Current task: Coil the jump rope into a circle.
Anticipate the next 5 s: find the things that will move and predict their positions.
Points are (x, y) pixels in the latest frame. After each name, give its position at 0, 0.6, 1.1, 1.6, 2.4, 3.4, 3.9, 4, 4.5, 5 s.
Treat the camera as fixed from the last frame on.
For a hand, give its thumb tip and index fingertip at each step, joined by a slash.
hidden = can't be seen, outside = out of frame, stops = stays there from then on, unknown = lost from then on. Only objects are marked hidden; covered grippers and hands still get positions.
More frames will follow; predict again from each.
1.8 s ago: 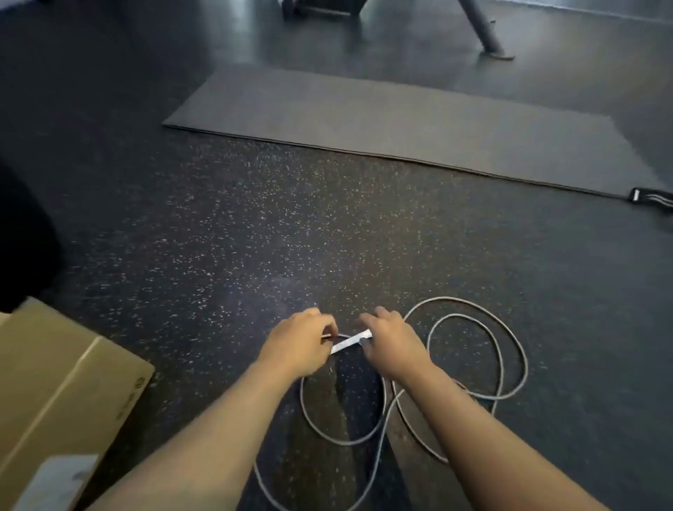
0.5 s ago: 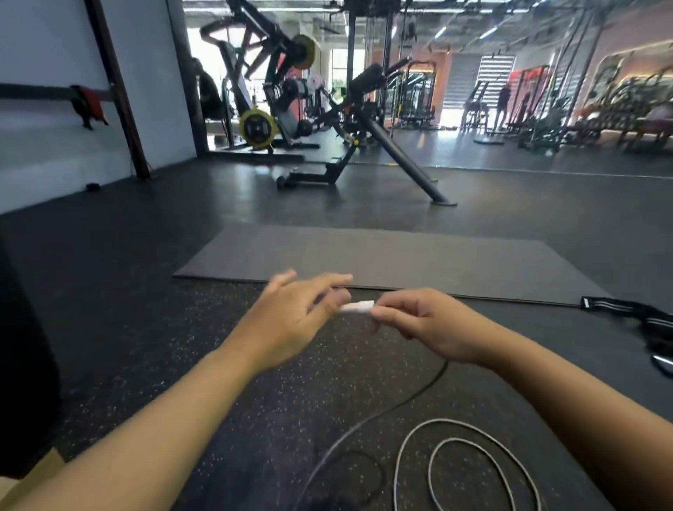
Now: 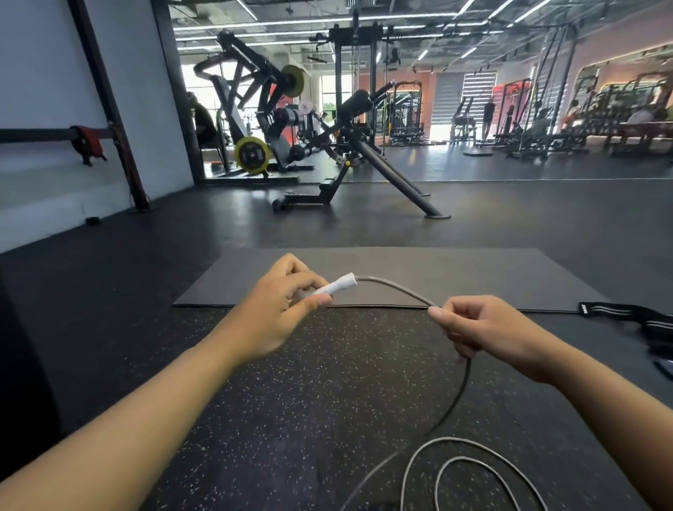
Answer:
gray jump rope with white handle: (363, 280) (330, 266) (364, 275) (383, 334) (371, 236) (397, 236) (391, 278) (374, 284) (360, 294) (317, 281)
left hand: (328, 294)/(331, 295) (300, 241)/(319, 243) (353, 260)/(349, 198) (394, 281)/(384, 277) (294, 221)/(315, 226) (343, 256)/(296, 183) (391, 261)/(401, 240) (381, 271)/(385, 257) (397, 284)/(385, 283) (340, 294)/(311, 303)
right hand: (429, 311)/(456, 334) (385, 269)/(364, 286) (360, 272)/(364, 271) (396, 271)/(393, 246) (473, 239)/(461, 297) (388, 256)/(378, 266) (381, 275)/(379, 288) (381, 280)/(388, 284) (413, 259)/(408, 261) (471, 267)/(510, 286)

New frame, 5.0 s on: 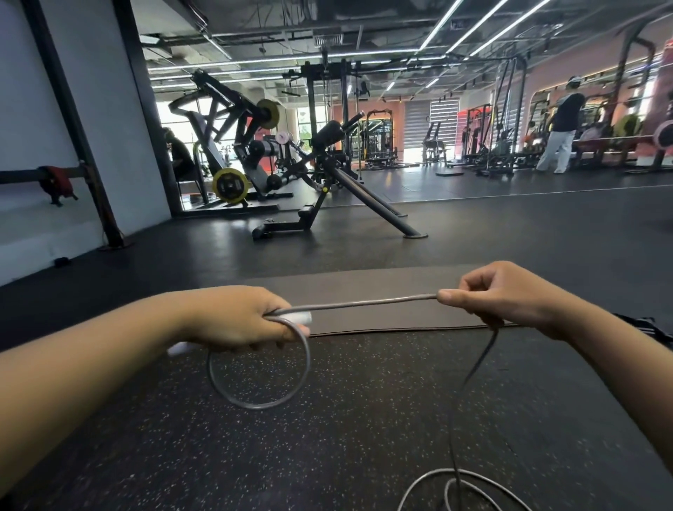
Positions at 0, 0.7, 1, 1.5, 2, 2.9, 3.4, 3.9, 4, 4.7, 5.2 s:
gray jump rope with white handle: (284, 321) (317, 281) (319, 276) (333, 289) (350, 328) (306, 263) (316, 253) (348, 280) (360, 296) (366, 335) (358, 330)
left hand: (309, 334)/(280, 345) (269, 233)/(291, 260) (265, 247)/(303, 264) (308, 271)/(315, 288) (368, 331)/(387, 257) (276, 225)/(303, 247) (281, 246)/(315, 250) (330, 278)/(275, 210) (371, 301)/(361, 191) (392, 274)/(399, 244) (377, 271)/(372, 257)
right hand: (438, 296)/(478, 312) (371, 263)/(349, 277) (349, 262)/(337, 281) (356, 271)/(360, 293) (354, 293)/(369, 301) (426, 272)/(441, 299) (342, 246)/(339, 278) (373, 252)/(390, 277) (370, 260)/(391, 279) (351, 308)/(379, 291) (347, 295)/(393, 286)

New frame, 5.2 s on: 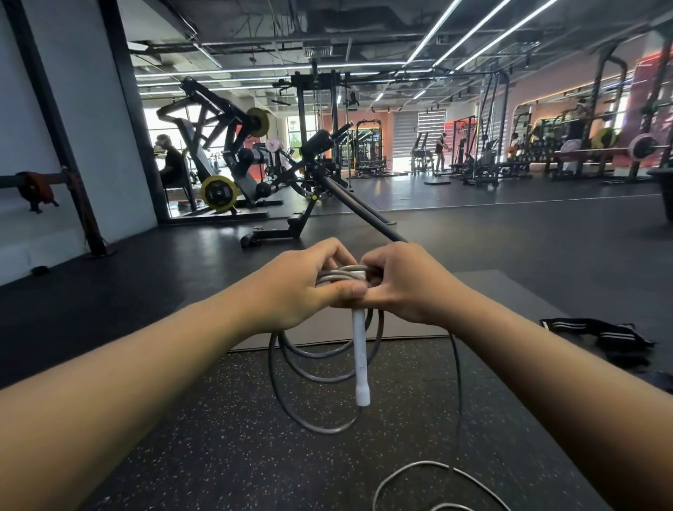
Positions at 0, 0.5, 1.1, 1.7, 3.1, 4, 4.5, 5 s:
gray jump rope with white handle: (342, 342) (340, 344) (291, 223) (323, 219) (339, 311) (269, 254) (289, 221) (302, 246)
left hand: (361, 283)/(356, 268) (352, 279)/(343, 284) (223, 226)/(247, 226) (288, 255)/(312, 258) (328, 308)/(337, 287) (259, 200)/(259, 239) (252, 219)/(287, 230) (301, 244)/(310, 253)
right hand: (331, 307)/(377, 298) (323, 310)/(375, 289) (395, 208)/(377, 238) (303, 248)/(330, 228) (328, 289)/(330, 296) (415, 258)/(462, 276) (312, 256)/(307, 262) (331, 250)/(326, 263)

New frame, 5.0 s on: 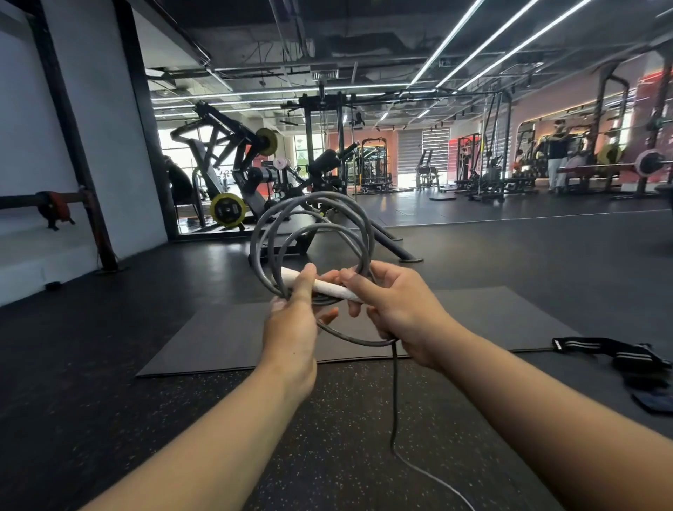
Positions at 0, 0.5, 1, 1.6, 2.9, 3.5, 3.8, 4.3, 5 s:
gray jump rope with white handle: (316, 269) (339, 337) (356, 342) (330, 260) (329, 264) (345, 326) (340, 337) (311, 231) (325, 259)
left hand: (314, 267)/(322, 275) (376, 338)/(374, 254) (382, 323)/(368, 330) (318, 236)/(330, 252) (300, 248)/(259, 256) (373, 307)/(361, 284) (363, 310)/(351, 299) (278, 202)/(281, 211) (320, 266)/(335, 273)
right hand: (343, 273)/(338, 285) (359, 300)/(379, 305) (354, 290)/(371, 310) (430, 287)/(455, 312) (364, 239)/(360, 250) (345, 268)/(349, 238) (353, 267)/(352, 248) (406, 236)/(401, 276) (343, 235)/(342, 256)

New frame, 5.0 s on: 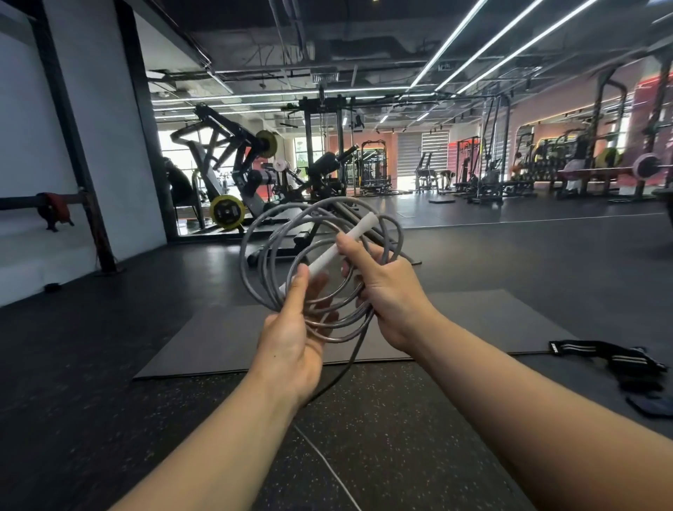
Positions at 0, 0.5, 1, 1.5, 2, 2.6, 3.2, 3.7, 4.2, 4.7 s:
gray jump rope with white handle: (321, 263) (325, 297) (333, 329) (296, 321) (310, 235) (316, 236) (328, 279) (341, 321) (312, 253) (316, 223)
left hand: (316, 271)/(330, 278) (344, 269)/(341, 185) (340, 302)/(333, 317) (293, 273)/(299, 294) (276, 231)/(299, 234) (293, 243)/(321, 248) (351, 255)/(355, 127) (353, 307)/(333, 301) (298, 230)/(289, 250) (293, 228)/(321, 243)
right hand: (338, 241)/(337, 261) (314, 279)/(341, 286) (328, 315)/(352, 305) (412, 285)/(437, 298) (370, 223)/(346, 254) (306, 271)/(312, 281) (349, 287)/(362, 291) (345, 284)/(359, 286) (408, 224)/(410, 240) (328, 238)/(328, 253)

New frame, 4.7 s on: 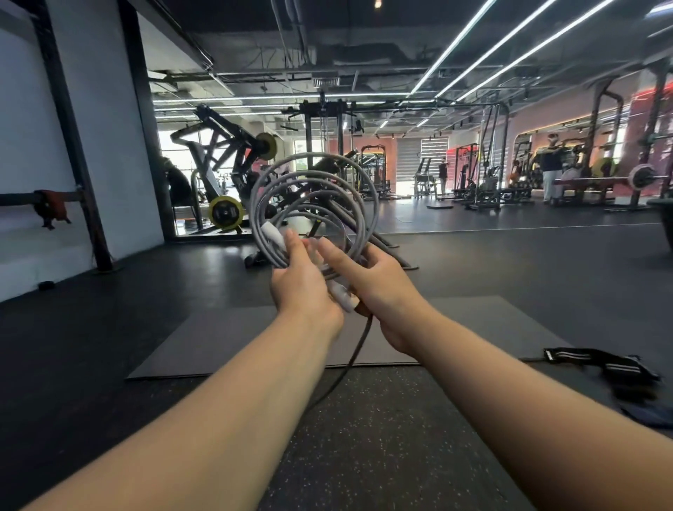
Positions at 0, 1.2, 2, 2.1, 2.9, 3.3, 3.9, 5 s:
gray jump rope with white handle: (313, 227) (338, 316) (315, 256) (326, 242) (321, 222) (309, 239) (315, 298) (273, 333)
left hand: (290, 230)/(318, 246) (356, 320)/(366, 278) (297, 218)/(301, 228) (301, 212)/(308, 222) (304, 227)/(326, 245) (333, 257)/(330, 276) (342, 257)/(354, 246) (247, 271)/(254, 284)
right hand: (325, 241)/(324, 256) (362, 293)/(366, 274) (404, 212)/(396, 253) (389, 201)/(372, 246) (336, 220)/(331, 242) (330, 234)/(329, 248) (330, 276)/(349, 275) (294, 297)/(285, 313)

